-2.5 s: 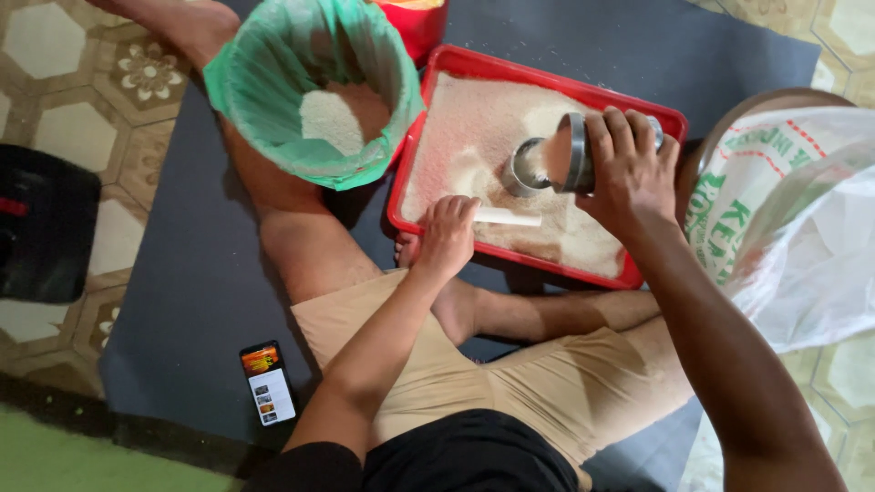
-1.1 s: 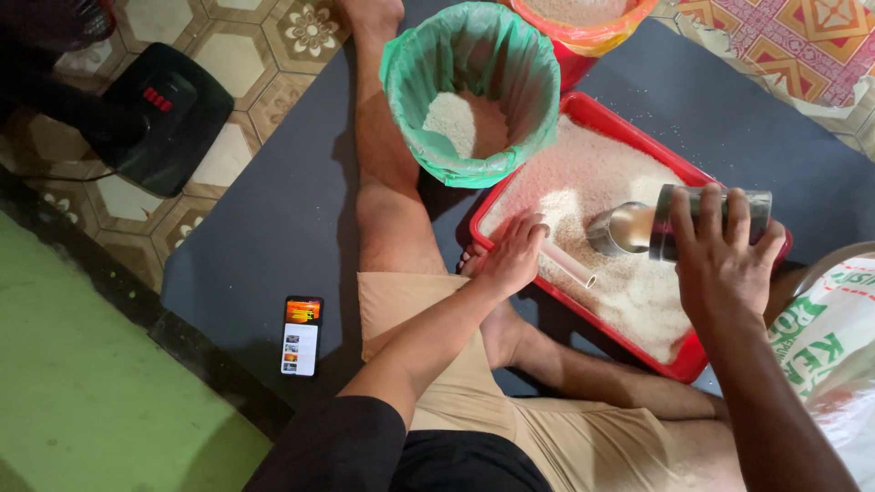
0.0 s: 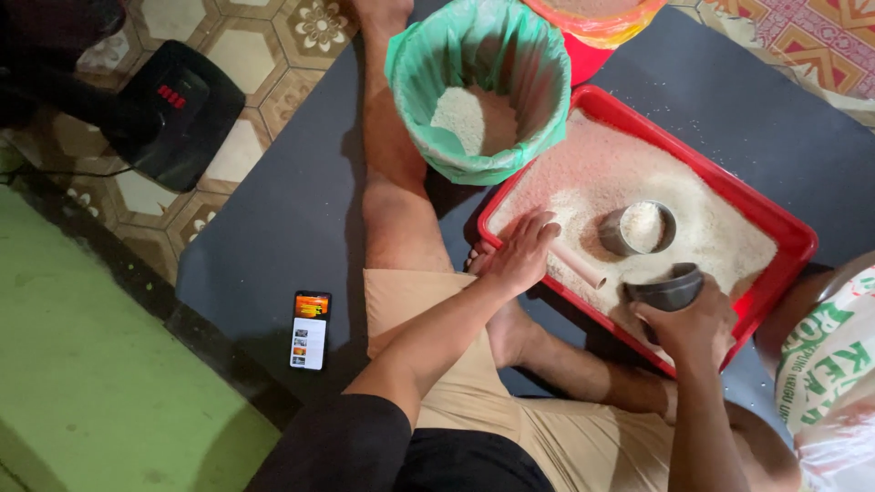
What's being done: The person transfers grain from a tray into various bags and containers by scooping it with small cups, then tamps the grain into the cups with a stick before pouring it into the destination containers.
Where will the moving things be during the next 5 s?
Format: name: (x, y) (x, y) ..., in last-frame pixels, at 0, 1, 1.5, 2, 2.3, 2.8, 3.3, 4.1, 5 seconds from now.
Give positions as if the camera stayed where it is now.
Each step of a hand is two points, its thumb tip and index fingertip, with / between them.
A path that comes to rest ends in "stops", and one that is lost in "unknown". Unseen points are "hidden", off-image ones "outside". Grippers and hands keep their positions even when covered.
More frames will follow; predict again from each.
large dark metal cup: (670, 298) (715, 246) (713, 238) (704, 227) (713, 222) (745, 251) (697, 265) (697, 295) (700, 299)
white stick: (569, 260) (571, 257) (570, 257) (568, 257) (569, 254) (574, 261) (579, 257) (654, 187) (647, 200)
left hand: (542, 245)/(556, 230) (543, 242)/(554, 226) (544, 243)/(554, 228) (543, 243)/(553, 230) (544, 243)/(555, 228) (547, 246)/(558, 233) (549, 247)/(561, 231) (612, 220)/(621, 183) (608, 220)/(620, 193)
right hand: (635, 310)/(697, 279) (687, 279)/(762, 219) (676, 283)/(722, 202) (678, 267)/(695, 191) (688, 260)/(695, 187) (711, 284)/(767, 216) (661, 292)/(736, 244) (649, 300)/(738, 290) (659, 294)/(742, 293)

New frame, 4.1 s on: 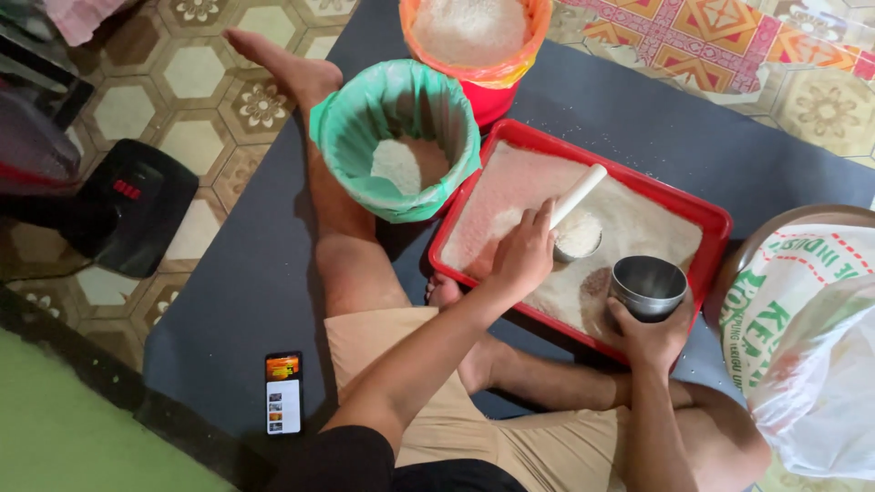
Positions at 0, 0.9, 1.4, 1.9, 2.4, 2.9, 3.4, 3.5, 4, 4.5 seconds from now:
small steel measuring cup: (576, 236) (576, 236) (576, 236) (576, 236) (576, 236) (576, 236) (576, 236) (576, 236) (576, 236) (572, 217)
white stick: (570, 201) (569, 213) (571, 235) (580, 257) (580, 208) (577, 247) (552, 300) (551, 304) (543, 307) (543, 307)
left hand: (550, 236)/(550, 201) (547, 236)/(553, 210) (546, 256)/(558, 229) (548, 276)/(562, 249) (549, 232)/(561, 203) (535, 254)/(564, 236) (525, 298)/(548, 291) (524, 298)/(545, 290) (589, 268)/(571, 206) (603, 237)/(569, 181)

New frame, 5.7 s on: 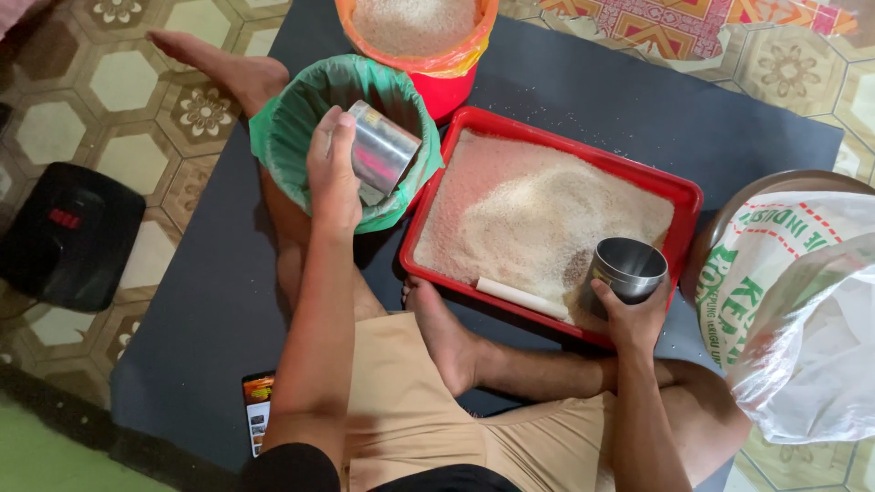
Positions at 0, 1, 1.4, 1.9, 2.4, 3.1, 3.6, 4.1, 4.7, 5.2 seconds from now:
small steel measuring cup: (380, 146) (377, 148) (380, 144) (391, 136) (395, 146) (399, 153) stops
left hand: (346, 110)/(336, 105) (331, 104)/(353, 114) (337, 108)/(354, 112) (384, 105)/(345, 100) (393, 119)/(357, 112) (390, 135)/(361, 123) stops
right hand: (585, 281)/(659, 259) (585, 279)/(656, 259) (586, 277)/(658, 258) (583, 284)/(651, 264) (594, 280)/(672, 263) (602, 282)/(674, 271) (604, 281)/(673, 268) (603, 282)/(669, 267) stops

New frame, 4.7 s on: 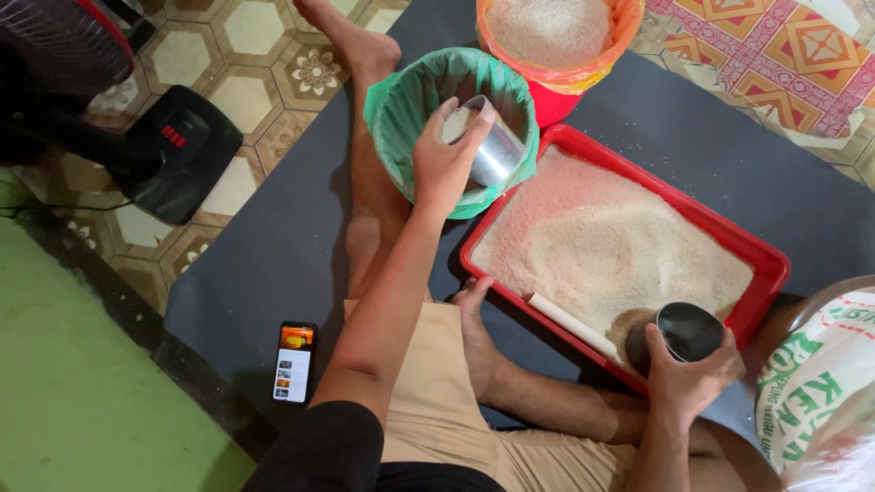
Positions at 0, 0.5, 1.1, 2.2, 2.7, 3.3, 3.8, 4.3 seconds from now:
small steel measuring cup: (491, 141) (492, 142) (490, 141) (491, 142) (492, 141) (490, 141) (503, 133) (566, 236)
left hand: (486, 120)/(457, 105) (486, 118)/(457, 105) (479, 113)/(459, 109) (480, 112)/(461, 109) (480, 111)/(462, 108) (479, 112)/(462, 109) (495, 88)/(473, 87) (578, 207)/(550, 193)

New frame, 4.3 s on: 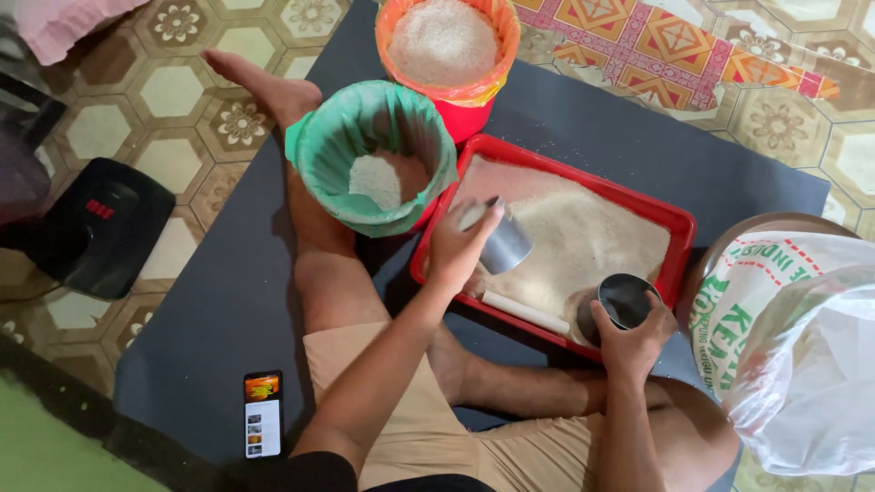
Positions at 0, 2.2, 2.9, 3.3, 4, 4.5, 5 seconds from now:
large dark metal cup: (621, 306) (573, 304) (573, 304) (591, 311) (600, 304) (607, 297) (616, 297)
left hand: (502, 209)/(477, 200) (484, 257)/(449, 225) (503, 271)/(468, 229) (508, 288)/(478, 230) (509, 285)/(478, 226) (510, 284)/(480, 226) (509, 283)/(486, 226)
right hand: (590, 305)/(650, 291) outside (590, 254)/(611, 235) (594, 274)/(623, 271) (615, 269)/(620, 271) (614, 271)/(622, 272) (655, 292)/(686, 285)

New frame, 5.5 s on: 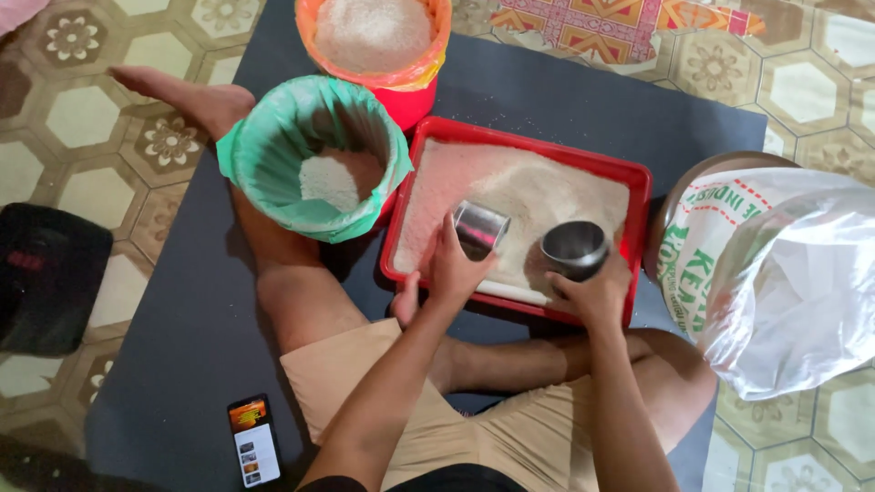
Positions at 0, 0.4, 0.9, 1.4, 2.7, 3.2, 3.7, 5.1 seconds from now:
large dark metal cup: (576, 251) (565, 256) (595, 244) (570, 252) (592, 226) (563, 225) (561, 226) (581, 226)
small steel measuring cup: (480, 227) (520, 229) (451, 238) (492, 241) (526, 229) (521, 237) stops
left hand: (495, 257)/(448, 211) (526, 243)/(492, 231) (464, 260)/(422, 220) (507, 269)/(470, 219) (524, 262)/(526, 243) (406, 279)/(396, 266) (401, 275)/(396, 260) (490, 309)/(503, 287)
right hand: (547, 279)/(605, 240) (546, 278)/(594, 230) (595, 277)/(609, 216) (544, 292)/(549, 226) (571, 265)/(614, 201) (571, 267)/(597, 195) (576, 262)/(598, 190) (586, 255)/(581, 182)

